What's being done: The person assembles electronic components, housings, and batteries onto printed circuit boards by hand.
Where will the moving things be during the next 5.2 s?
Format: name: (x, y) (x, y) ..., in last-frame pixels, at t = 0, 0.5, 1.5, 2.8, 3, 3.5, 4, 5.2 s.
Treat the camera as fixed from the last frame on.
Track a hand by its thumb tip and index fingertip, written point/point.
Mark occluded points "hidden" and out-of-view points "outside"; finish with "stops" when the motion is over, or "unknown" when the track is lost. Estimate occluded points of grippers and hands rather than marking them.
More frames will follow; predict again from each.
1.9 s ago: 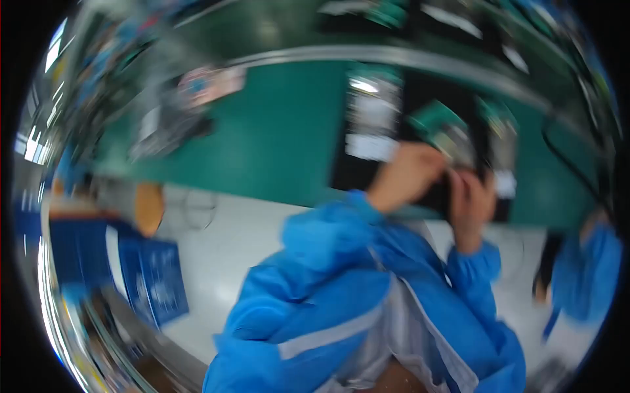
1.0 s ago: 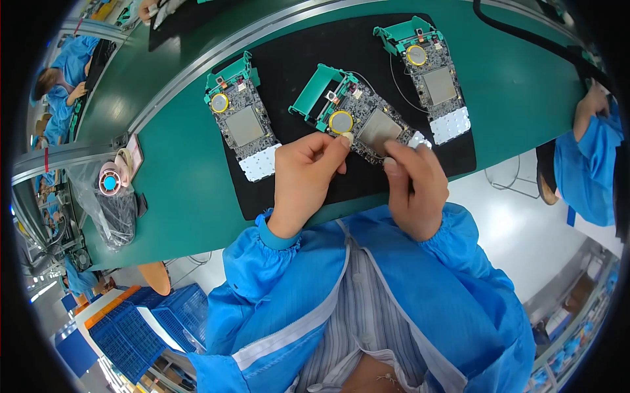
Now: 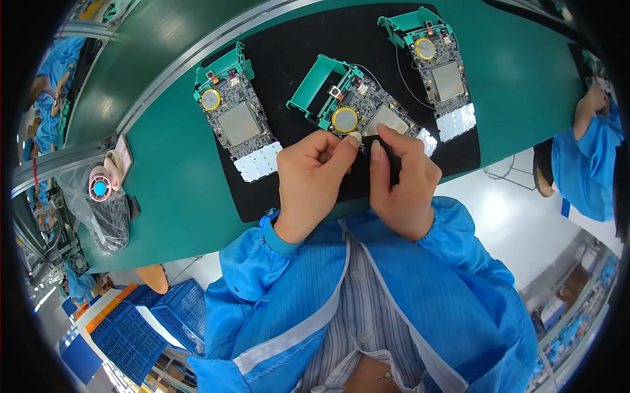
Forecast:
circuit board with green housing: (368, 112) (368, 119) (368, 116) (369, 144) (369, 144) (363, 138) (360, 138) (315, 62)
small black pry tool: (379, 150) (439, 138) (393, 174) (424, 126) (408, 110) (392, 119) (388, 115) (459, 106)
left hand: (353, 139)/(348, 155) (348, 141)/(342, 155) (363, 139)/(352, 153) (353, 184)/(344, 181) (344, 93)/(345, 78) (346, 110)/(345, 96) (340, 108)/(343, 96) (350, 133)/(368, 95)
right hand: (378, 149)/(382, 129) (425, 150)/(435, 121) (413, 194)/(404, 181) (413, 130)/(415, 115) (403, 113)/(403, 92) (383, 121)/(385, 98) (376, 120)/(377, 95) (455, 96)/(455, 85)

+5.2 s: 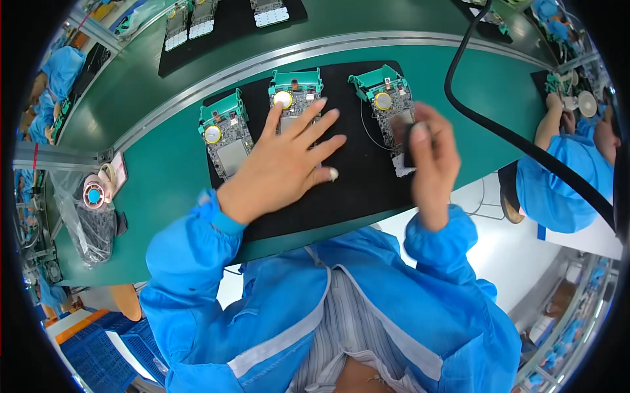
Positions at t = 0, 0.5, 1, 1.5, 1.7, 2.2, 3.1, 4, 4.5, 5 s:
circuit board with green housing: (297, 106) (276, 119) stops
circuit board with green housing: (394, 118) (373, 129) (368, 129) (367, 126) (382, 137) (389, 143) (389, 153) (388, 157) (387, 158) (399, 112)
small black pry tool: (413, 140) (397, 139) (405, 158) (405, 158) (418, 157) (412, 134) (420, 133) (424, 135) (429, 144) (420, 125)
left hand: (322, 168)/(338, 135) (360, 179)/(357, 159) (378, 157)/(371, 155) (373, 158)/(368, 151) (385, 186)/(393, 163) (373, 146)/(396, 108) (376, 135)/(390, 108) (374, 135)/(395, 122) (374, 135)/(390, 121) (390, 115)/(412, 85)
right hand: (409, 132)/(410, 124) (405, 128)/(402, 125) (404, 156)/(409, 145) (398, 161)/(405, 141) (394, 188)/(406, 148) (396, 134)/(399, 122) (421, 135)/(423, 110) (414, 134)/(418, 128) (422, 151)/(422, 132) (428, 140)/(425, 129)

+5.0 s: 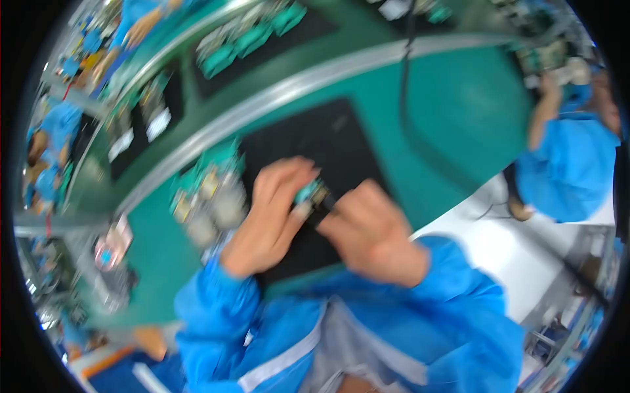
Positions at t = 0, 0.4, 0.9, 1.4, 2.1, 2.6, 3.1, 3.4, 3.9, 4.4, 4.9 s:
circuit board with green housing: (320, 199) (324, 233) (309, 227) (319, 214) (319, 207) (319, 209) (323, 207) (325, 209) (328, 210) (327, 210) (316, 219)
small black pry tool: (334, 215) (327, 200) (311, 231) (327, 221) (330, 214) (323, 239) (325, 233) (358, 216) (338, 236) (338, 239) (345, 235)
left hand: (300, 213)/(314, 180) (298, 227)/(300, 201) (279, 260)/(271, 244) (299, 239)/(308, 255) (301, 235)/(310, 243) (299, 235)/(308, 242) (302, 232)/(309, 240) (310, 232)/(315, 242) (318, 231)/(319, 243) (317, 231)/(318, 243) (307, 237)/(305, 247)
right hand: (340, 231)/(330, 226) (313, 213)/(319, 208) (304, 260)/(306, 253) (317, 241)/(321, 237) (319, 233)/(321, 226) (316, 238)/(314, 223) (322, 235)/(319, 221) (329, 241)/(337, 235) (333, 245)/(338, 224) (334, 244)/(338, 225) (361, 240)/(347, 235)

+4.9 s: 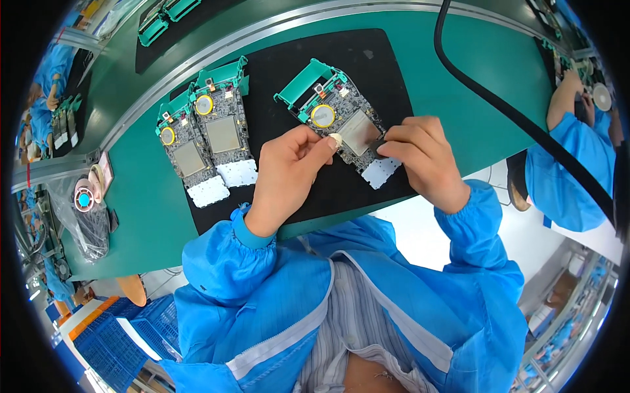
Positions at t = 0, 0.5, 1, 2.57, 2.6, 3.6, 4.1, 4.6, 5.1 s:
circuit board with green housing: (222, 123) (222, 123) (222, 123) (222, 123) (222, 123) (222, 123) (222, 123) outside outside
circuit board with green housing: (346, 120) (345, 121) (345, 120) (339, 142) (339, 142) (313, 159) (280, 117) outside outside
circuit board with green housing: (185, 150) (185, 150) (185, 150) (185, 150) (185, 150) (185, 150) (185, 150) outside outside
black tray mat: (297, 126) (297, 126) (297, 126) (297, 126) (297, 126) (297, 126) (298, 139) outside outside
small black pry tool: (381, 147) (377, 151) hidden (369, 115) (369, 115) (323, 155) (395, 200) (407, 42) outside
left hand: (331, 141)/(326, 156) (336, 140)/(327, 151) (334, 139)/(323, 148) (328, 103)/(331, 93) (327, 103)/(330, 93) (127, 173)/(118, 158) (209, 258)/(139, 197) (226, 22)/outside (251, 26)/outside
right hand: (398, 159)/(386, 147) (392, 161)/(381, 149) (372, 187)/(366, 178) (354, 118)/(362, 106) (354, 118)/(362, 106) (305, 161)/(313, 156) (387, 181)/(394, 160) outside outside

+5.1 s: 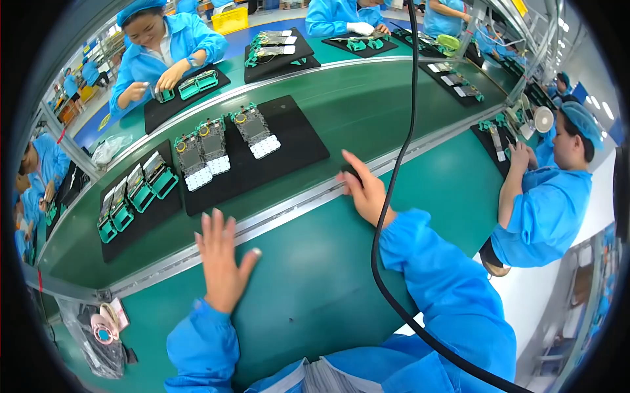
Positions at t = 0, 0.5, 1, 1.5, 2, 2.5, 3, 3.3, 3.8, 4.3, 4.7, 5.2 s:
black tray mat: (278, 51) (278, 51) (289, 63) (296, 58) (311, 59) (379, 155) (325, 302) (306, 311) (343, 300) stops
circuit board with green housing: (272, 51) (272, 51) (287, 58) (293, 54) (300, 50) (374, 166) (312, 335) (277, 362) (315, 335) (339, 335) (337, 337) (332, 341)
circuit board with green housing: (275, 40) (275, 40) hidden hidden hidden (367, 132) (358, 309) (323, 327) (367, 302) (368, 302) (376, 274) (375, 262)
circuit board with green housing: (273, 33) (273, 33) hidden hidden hidden (349, 118) (386, 267) (361, 280) (405, 251) (403, 237) stops
small black pry tool: (350, 175) hidden hidden hidden hidden hidden outside (426, 272) (425, 267) (400, 303) (397, 301) (356, 349)
left hand: (252, 254)/(232, 220) (404, 304)/(402, 267) (385, 268)/(390, 251) (393, 249)/(399, 232) (407, 266)/(410, 249) (377, 241)/(361, 226) (271, 382)/(247, 364) (248, 373)/(225, 356) (316, 357)/(295, 339) (350, 355)/(334, 349) (347, 356)/(339, 355) (341, 353)/(335, 356)
right hand: (348, 176)/(343, 155) (378, 180)/(373, 175) (307, 58)/(310, 64) (303, 51)/(302, 52) (339, 62)/(337, 60) (419, 186)/(419, 176) outside (413, 287)/(413, 268) (399, 289)/(415, 263) (387, 331)/(381, 308) (389, 326)/(380, 308) (358, 352)/(354, 343)

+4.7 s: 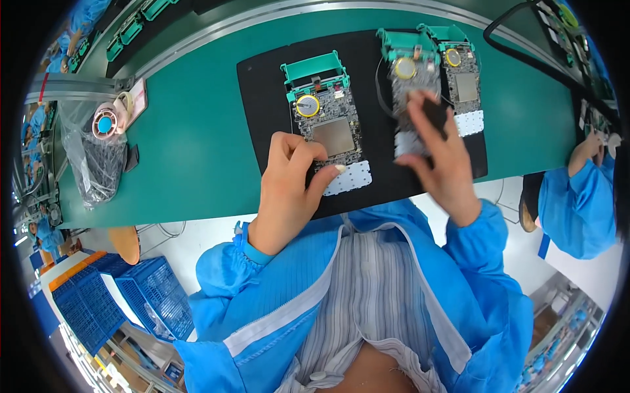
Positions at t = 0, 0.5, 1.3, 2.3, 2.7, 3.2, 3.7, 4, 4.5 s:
circuit board with green housing: (329, 126) (320, 125) (338, 125) (353, 136) (360, 139) (364, 142) (361, 143) (347, 130) (343, 149)
small black pry tool: (436, 116) (347, 161) (396, 173) (394, 145) (369, 118) (381, 134) (377, 143) (370, 127) (362, 95)
left hand: (331, 169)/(319, 157) (323, 159)/(314, 159) (288, 216)/(314, 184) (320, 135)/(333, 100) (321, 131)/(338, 102) (319, 136)/(343, 117) (320, 132)/(342, 112) (295, 143)/(324, 84) (296, 147)/(318, 106)
right hand: (408, 157)/(409, 106) (348, 169)/(348, 146) (363, 199)/(366, 160) (379, 147)/(372, 103) (371, 131)/(364, 85) (377, 141)/(378, 125) (381, 148)/(380, 130) (367, 174)/(361, 135) (339, 125)/(347, 118)

